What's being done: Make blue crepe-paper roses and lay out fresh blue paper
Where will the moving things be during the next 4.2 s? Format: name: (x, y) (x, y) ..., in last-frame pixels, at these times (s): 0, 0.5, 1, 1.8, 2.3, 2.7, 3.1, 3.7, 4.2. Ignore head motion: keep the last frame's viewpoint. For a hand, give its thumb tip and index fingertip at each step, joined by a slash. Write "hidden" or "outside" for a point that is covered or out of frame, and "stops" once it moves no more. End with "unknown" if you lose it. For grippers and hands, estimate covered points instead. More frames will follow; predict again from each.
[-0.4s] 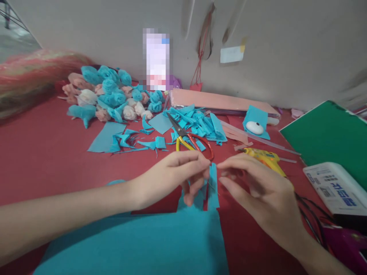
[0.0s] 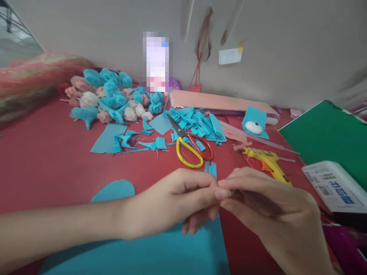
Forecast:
left hand: (229, 191)/(212, 216) (220, 179)/(210, 208) (216, 179)/(203, 206) (206, 150)/(197, 172) (203, 148)/(195, 176) (197, 145)/(187, 171) (194, 136)/(188, 160) (183, 130)/(187, 141) (186, 136)/(193, 146)
right hand: (220, 201)/(221, 193) (221, 180)/(213, 182) (211, 178)/(212, 183) (208, 142)/(216, 174) (203, 139)/(209, 168) (195, 141)/(201, 164) (204, 126)/(197, 139) (199, 165)/(185, 159) (201, 188)/(193, 185)

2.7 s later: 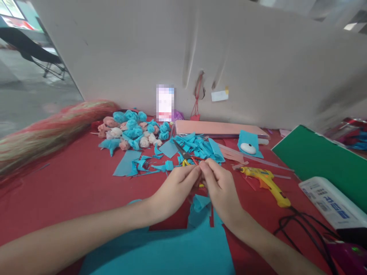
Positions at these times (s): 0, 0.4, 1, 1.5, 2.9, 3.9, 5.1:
blue crepe-paper rose: (201, 204) (201, 204) (201, 204) (201, 205) (217, 192) (219, 199) (214, 194)
left hand: (201, 167)/(195, 187) (199, 160)/(195, 178) (191, 156)/(194, 164) (193, 160)/(198, 167) (206, 192)/(216, 179) (221, 197)/(221, 182) (219, 187)/(223, 186)
right hand: (200, 164)/(205, 181) (205, 153)/(201, 162) (204, 183)/(192, 178) (207, 205)/(200, 202) (217, 193)/(214, 186) (218, 199)/(216, 188) (214, 196)/(209, 188)

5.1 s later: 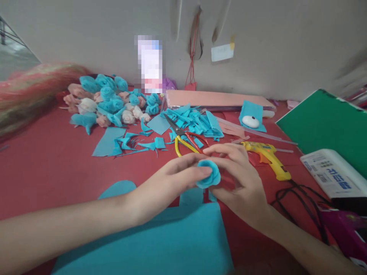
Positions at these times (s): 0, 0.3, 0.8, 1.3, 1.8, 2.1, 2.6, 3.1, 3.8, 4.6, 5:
blue crepe-paper rose: (208, 173) (199, 162) (198, 163) (203, 174) (208, 177) (203, 182) (204, 180) (210, 170) (202, 185) (202, 166) (208, 181)
left hand: (214, 165)/(219, 164) (201, 155)/(224, 161) (198, 150)/(226, 158) (213, 172)/(215, 155) (200, 155)/(220, 161) (205, 161)/(213, 158) (203, 166)/(208, 167) (201, 188)/(215, 179) (206, 184)/(203, 185) (199, 172)/(208, 175) (201, 185)/(213, 181)
right hand: (208, 175)/(201, 166) (209, 173)/(209, 154) (231, 161)/(224, 155) (214, 175)/(205, 167) (213, 175)/(206, 167) (209, 183)/(202, 164) (210, 184)/(200, 164) (204, 177)/(202, 170) (207, 183)/(201, 175) (211, 180)/(209, 155) (217, 181)/(207, 176)

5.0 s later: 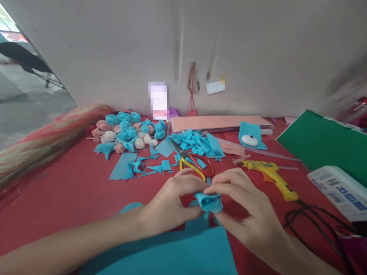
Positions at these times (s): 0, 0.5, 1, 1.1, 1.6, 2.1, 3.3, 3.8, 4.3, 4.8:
blue crepe-paper rose: (209, 202) (204, 206) (208, 205) (208, 205) (209, 209) (208, 208) (212, 208) (213, 212) (212, 216) (216, 214)
left hand: (204, 206)/(214, 202) (206, 207)/(216, 202) (205, 204)/(215, 203) (204, 203)/(215, 201) (208, 208)/(216, 205) (210, 207)/(219, 206) (204, 200)/(214, 199) (208, 205)/(215, 203) (210, 211)/(216, 211) (210, 213)/(212, 216)
right hand: (216, 201)/(206, 197) (216, 221)/(215, 210) (212, 218)/(213, 206) (210, 221)/(212, 208) (218, 220)/(215, 200) (241, 204)/(222, 206) (228, 202)/(223, 205) (225, 214)/(223, 204) (214, 225)/(219, 222) (217, 217)/(215, 209)

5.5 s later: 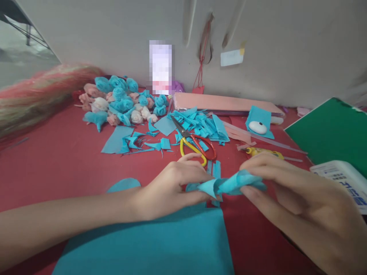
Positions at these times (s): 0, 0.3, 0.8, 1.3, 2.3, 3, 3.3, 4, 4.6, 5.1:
blue crepe-paper rose: (229, 185) (226, 185) (218, 189) (217, 191) (213, 191) (218, 192) (218, 194) (217, 192) (211, 189) (205, 179)
left hand: (215, 198)/(216, 201) (218, 203)/(219, 204) (221, 208)/(217, 208) (218, 200)/(219, 206) (212, 190)/(219, 184) (209, 200)/(229, 187) (215, 197)/(228, 193) (213, 188)/(221, 187) (210, 186)/(216, 184) (206, 181)/(213, 182)
right hand: (241, 185)/(238, 187) (238, 186)/(236, 189) (226, 190)/(221, 192) (227, 207)/(230, 191) (215, 207)/(222, 205) (224, 200)/(226, 201) (228, 205)/(229, 205) unknown

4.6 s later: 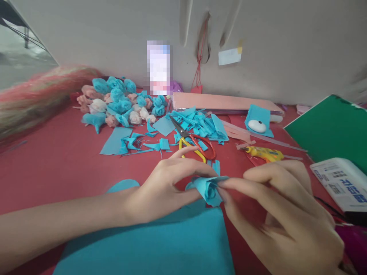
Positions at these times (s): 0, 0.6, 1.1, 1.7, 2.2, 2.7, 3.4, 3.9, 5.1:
blue crepe-paper rose: (209, 189) (204, 179) (194, 181) (192, 186) (212, 188) (209, 193) (181, 193) (178, 189) (200, 170)
left hand: (209, 186)/(215, 184) (205, 181)/(212, 181) (213, 194)/(203, 190) (224, 207)/(208, 199) (228, 228)/(237, 161) (216, 185)/(240, 167) (200, 150)/(213, 149) (182, 146)/(189, 148) (169, 197)/(176, 181)

